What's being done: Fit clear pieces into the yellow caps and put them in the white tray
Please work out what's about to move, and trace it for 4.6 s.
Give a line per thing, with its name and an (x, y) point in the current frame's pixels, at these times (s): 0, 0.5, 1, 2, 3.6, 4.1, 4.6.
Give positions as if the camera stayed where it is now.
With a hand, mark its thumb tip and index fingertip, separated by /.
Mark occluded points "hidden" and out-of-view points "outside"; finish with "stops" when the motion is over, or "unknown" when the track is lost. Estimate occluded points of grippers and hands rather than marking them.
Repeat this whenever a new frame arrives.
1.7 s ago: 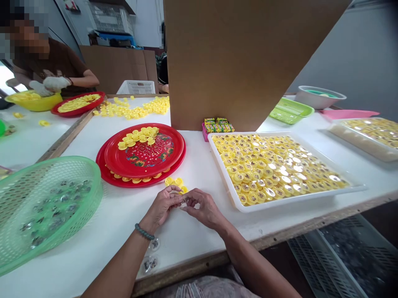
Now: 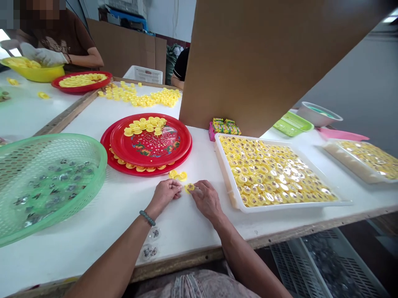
yellow cap: (190, 188) (197, 186) (204, 184) stops
yellow cap: (173, 174) (173, 174) (175, 188) hidden (178, 188) stops
clear printed piece: (190, 187) (197, 185) (203, 184) stops
clear printed piece: (155, 233) (155, 233) (155, 233) (187, 194) (176, 187) stops
left hand: (185, 185)/(182, 185) (176, 182)/(173, 182) (177, 194)/(177, 182) (188, 194)/(188, 191) (175, 185)/(174, 183) (179, 187)/(175, 186) (179, 187)/(178, 187)
right hand: (193, 191)/(192, 185) (191, 180)/(188, 173) (166, 225)/(156, 219) (191, 193)/(190, 194) (178, 191)/(174, 190) (180, 191)/(174, 185) (179, 191)/(174, 186)

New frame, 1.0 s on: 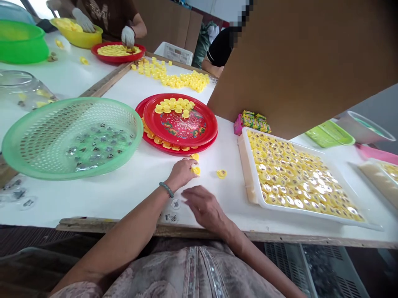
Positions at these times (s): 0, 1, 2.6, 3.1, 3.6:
clear printed piece: (176, 204) (211, 177) (198, 169) stops
left hand: (198, 176)/(200, 165) (213, 177)/(212, 175) (199, 167)/(197, 166) (202, 170)/(197, 168) (202, 170)/(199, 169)
right hand: (190, 199)/(181, 192) (216, 177)/(214, 178) (200, 174)/(196, 171) stops

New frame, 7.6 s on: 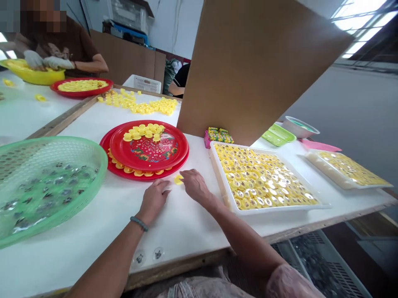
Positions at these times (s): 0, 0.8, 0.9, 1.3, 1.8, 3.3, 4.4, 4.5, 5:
yellow cap: (178, 180) (178, 180) (178, 180) (178, 180) (178, 180) (161, 199) stops
left hand: (169, 190)/(172, 182) (170, 189)/(175, 190) (170, 188)/(175, 189) (170, 186)/(173, 185) (179, 175)/(183, 168) (163, 201)/(165, 193) (167, 200)/(169, 194) stops
right hand: (183, 180)/(180, 178) (213, 183)/(209, 184) (210, 174)/(205, 176) (200, 166)/(196, 166) (186, 173)/(183, 174) (219, 176)/(215, 178) (212, 182)/(209, 183) (212, 184)/(209, 185) (178, 193)/(171, 196)

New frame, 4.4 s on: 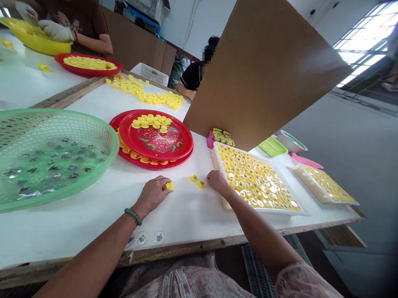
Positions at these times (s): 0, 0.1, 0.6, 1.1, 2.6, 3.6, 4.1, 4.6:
clear printed piece: (159, 237) (159, 237) (159, 237) (156, 238) (178, 192) (172, 195) (176, 194) (171, 187)
left hand: (171, 188)/(173, 184) (172, 188)/(173, 183) (172, 189)/(174, 184) (172, 189)/(173, 182) (179, 194)/(177, 192) (176, 195)/(169, 189) (172, 189)/(169, 183) (166, 186)/(171, 184)
right hand: (212, 178)/(209, 179) (211, 180)/(208, 181) (183, 184)/(176, 186) (162, 238)/(154, 237) (181, 190)/(181, 191) (171, 200)/(173, 185) (175, 193)/(175, 185) (173, 188)/(170, 187)

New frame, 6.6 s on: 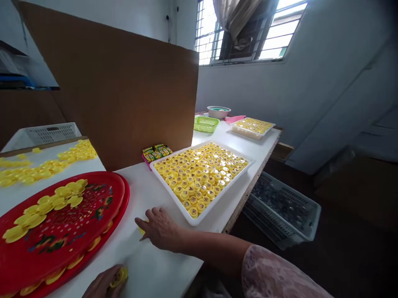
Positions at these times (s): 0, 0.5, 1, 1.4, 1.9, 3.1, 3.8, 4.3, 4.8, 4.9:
yellow cap: (142, 232) (153, 244) (194, 197) (195, 197) hidden hidden hidden hidden hidden hidden
yellow cap: (127, 267) (137, 257) (186, 201) (189, 200) hidden hidden hidden hidden hidden hidden
clear printed piece: (147, 237) (154, 243) hidden hidden hidden hidden hidden hidden hidden hidden
clear printed piece: (126, 266) (136, 256) (186, 201) hidden hidden hidden hidden hidden hidden hidden
bunch of yellow caps: (34, 217) (34, 217) (34, 217) (34, 217) (34, 217) (34, 217) (42, 214) (46, 216) (49, 219) (51, 219)
right hand: (141, 238)/(141, 224) (159, 245)/(157, 237) (200, 198)/(195, 195) (200, 198)/(192, 193) (201, 195)/(200, 191) (74, 210)/(81, 203) (49, 222)/(48, 204) (49, 226)/(43, 209) (55, 222)/(51, 211) (56, 223)/(51, 212)

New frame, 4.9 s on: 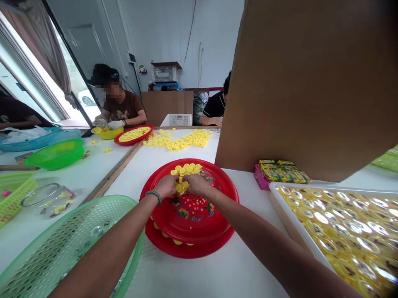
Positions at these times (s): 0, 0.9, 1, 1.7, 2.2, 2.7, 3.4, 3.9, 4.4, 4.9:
bunch of yellow caps: (182, 186) (185, 191) (185, 191) (184, 188) (194, 205) outside outside stops
left hand: (179, 196)/(179, 183) (184, 201)/(183, 187) (185, 201)/(183, 187) (184, 197)/(181, 185) (194, 217)/(189, 202) outside/(208, 290) outside outside outside outside
right hand: (184, 193)/(182, 181) (190, 194)/(186, 186) (190, 195)/(186, 186) (188, 195)/(185, 184) (203, 213)/(194, 196) outside/(216, 278) outside outside outside outside

